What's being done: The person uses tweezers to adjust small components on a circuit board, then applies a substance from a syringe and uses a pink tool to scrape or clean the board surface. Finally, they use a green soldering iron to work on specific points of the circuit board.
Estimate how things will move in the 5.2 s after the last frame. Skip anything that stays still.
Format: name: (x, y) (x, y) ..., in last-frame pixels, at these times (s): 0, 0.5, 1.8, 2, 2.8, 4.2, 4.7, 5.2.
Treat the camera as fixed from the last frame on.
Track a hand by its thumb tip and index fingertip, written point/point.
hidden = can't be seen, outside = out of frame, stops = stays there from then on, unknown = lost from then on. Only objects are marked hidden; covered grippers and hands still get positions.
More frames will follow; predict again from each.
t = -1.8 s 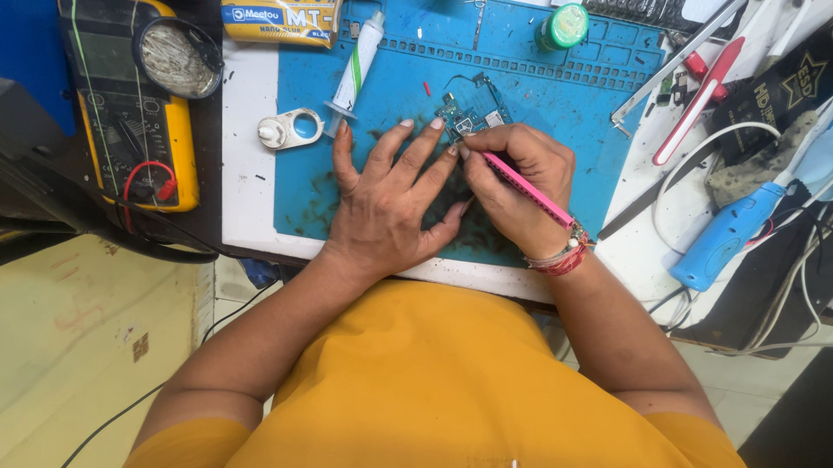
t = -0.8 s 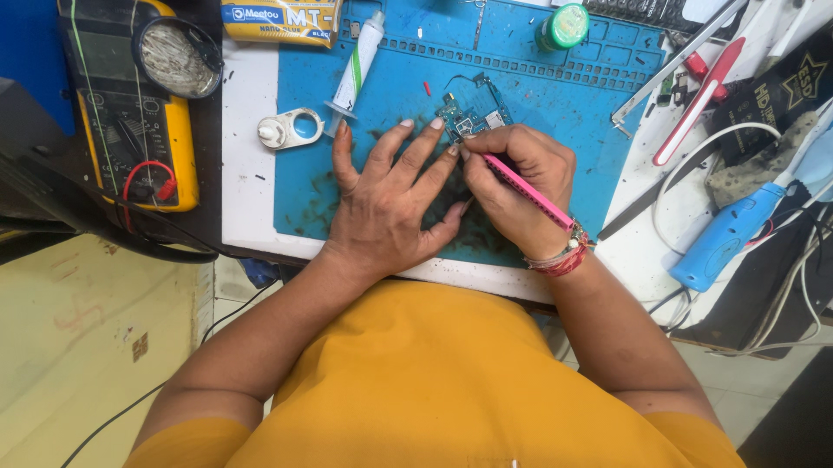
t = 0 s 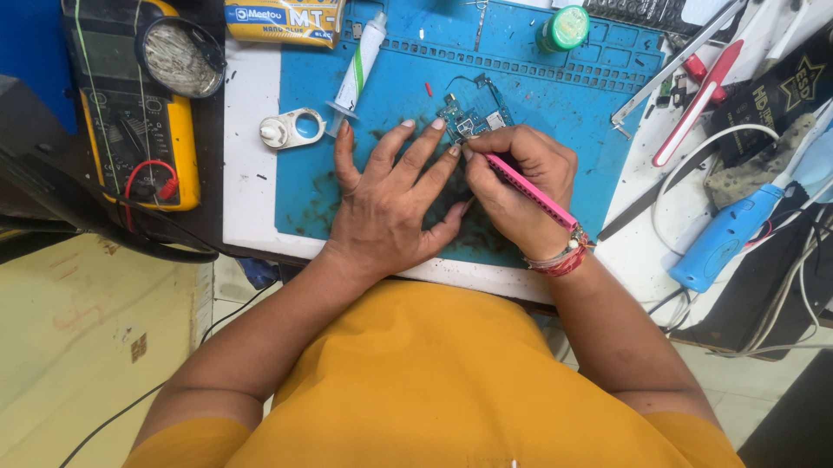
pink utility knife: (526, 186) (551, 181) (624, 184) (585, 188) (557, 184) (550, 194) stops
small blue circuit board: (474, 118) (468, 122) (460, 238) (457, 218) (457, 155) (454, 150) stops
syringe with white and green label: (359, 72) (359, 72) (359, 72) (367, 87) (353, 90) stops
left hand: (461, 207)/(452, 153) (462, 205)/(455, 145) (451, 260)/(461, 192) (461, 254)/(446, 185) (458, 192)/(460, 162) stops
right hand: (475, 154)/(477, 145) (494, 134)/(500, 126) (574, 131)/(590, 121) (545, 147)/(551, 140) (500, 155)/(506, 148) (491, 162)/(500, 162) stops

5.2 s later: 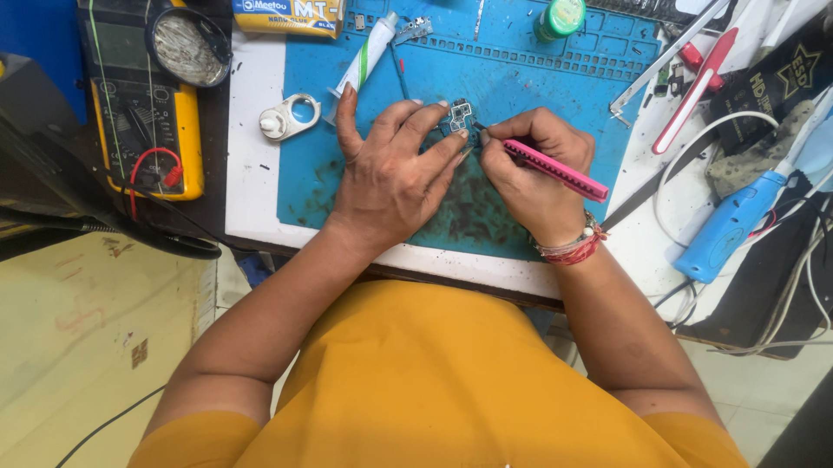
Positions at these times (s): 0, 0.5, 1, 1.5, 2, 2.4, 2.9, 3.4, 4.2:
pink utility knife: (547, 162) (547, 161) (545, 162) (546, 160) (559, 155) (553, 150) (529, 278) (558, 161) (540, 172)
left hand: (457, 160)/(463, 139) (458, 159)/(462, 138) (458, 160)/(462, 139) (459, 159)/(463, 138) (466, 217)/(461, 196) (413, 283)/(410, 256) (444, 255)/(437, 231) (446, 257)/(439, 238) (466, 243)/(461, 229)
right hand: (492, 133)/(501, 133) (490, 131)/(499, 131) (490, 131)/(499, 132) (489, 129)/(498, 129) (496, 122)/(506, 123) (490, 118)/(501, 117) (474, 243)/(483, 238) (495, 135)/(508, 129) (499, 142)/(508, 138)

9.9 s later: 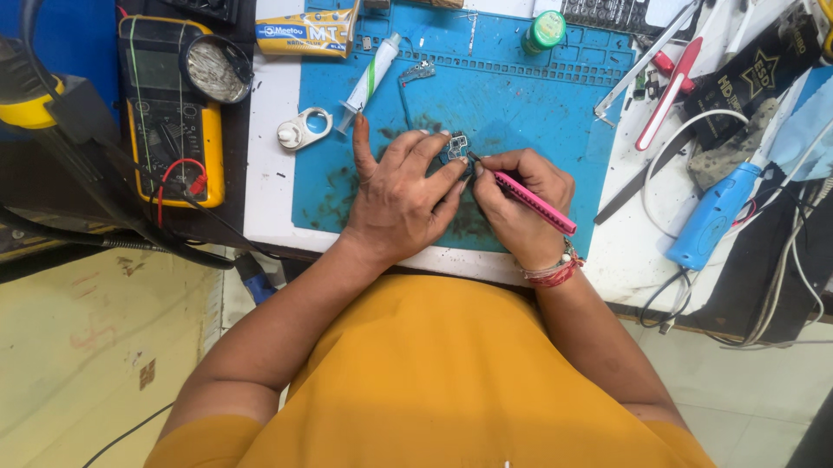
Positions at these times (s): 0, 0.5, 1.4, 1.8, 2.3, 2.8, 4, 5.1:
pink utility knife: (527, 198) (529, 200) (529, 205) (575, 200) (554, 225) (586, 201) (574, 172) (541, 202)
syringe with white and green label: (371, 78) (371, 78) (371, 78) (371, 78) (378, 93) (446, 175) (446, 171) (350, 109)
left hand: (460, 188)/(461, 162) (460, 188)/(461, 162) (459, 187)/(449, 144) (453, 187)/(450, 143) (382, 115)/(369, 86) (435, 187)/(447, 154) (413, 179)/(438, 150) (457, 188)/(448, 144)
right hand: (485, 167)/(490, 162) (485, 167)/(492, 164) (498, 170)/(505, 160) (530, 177)/(534, 174) (516, 186)/(525, 182) (531, 168)/(535, 165) (539, 168)/(537, 166) (498, 178)/(500, 166)

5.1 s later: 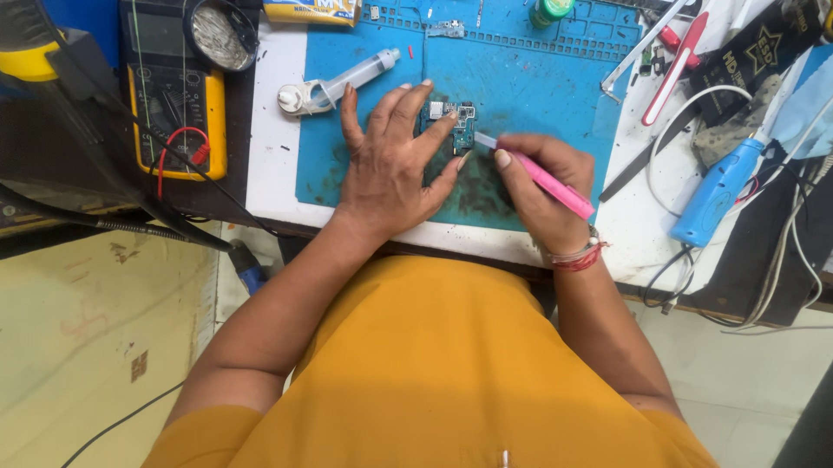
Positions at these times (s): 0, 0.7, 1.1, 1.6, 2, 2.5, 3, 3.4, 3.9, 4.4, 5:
pink utility knife: (543, 179) (540, 164) (537, 169) (545, 156) (548, 152) (546, 153) (549, 154) (549, 154) (552, 155) (525, 139) (526, 142)
right hand: (500, 155)/(502, 142) (500, 144)/(503, 132) (496, 149)/(500, 140) (500, 144)/(498, 138) (501, 139)/(500, 134) (499, 142)/(498, 137) (499, 143)/(499, 138) (500, 143)/(499, 138) (504, 142)/(505, 138) (528, 169)/(550, 114) (500, 146)/(495, 133)

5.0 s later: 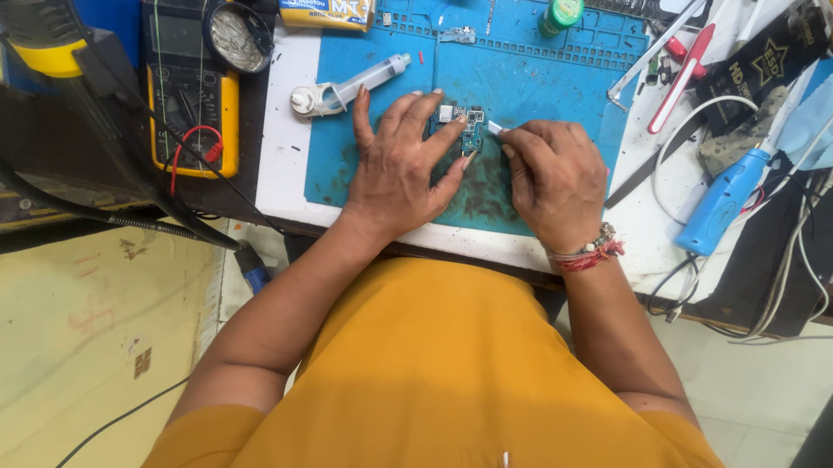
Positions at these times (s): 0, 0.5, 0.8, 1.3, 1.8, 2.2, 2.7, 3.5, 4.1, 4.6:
pink utility knife: (534, 144) (549, 151) (548, 153) (549, 154) (548, 154) (548, 142) (580, 151) (556, 183) (548, 165) (542, 165)
right hand: (509, 148)/(504, 136) (507, 150)/(496, 137) (506, 150)/(495, 139) (509, 151)/(497, 139) (510, 150)/(498, 140) (516, 138)/(521, 123) (570, 149)/(603, 148) (535, 147)/(540, 129) (501, 133)/(504, 128) (496, 137)/(500, 134)

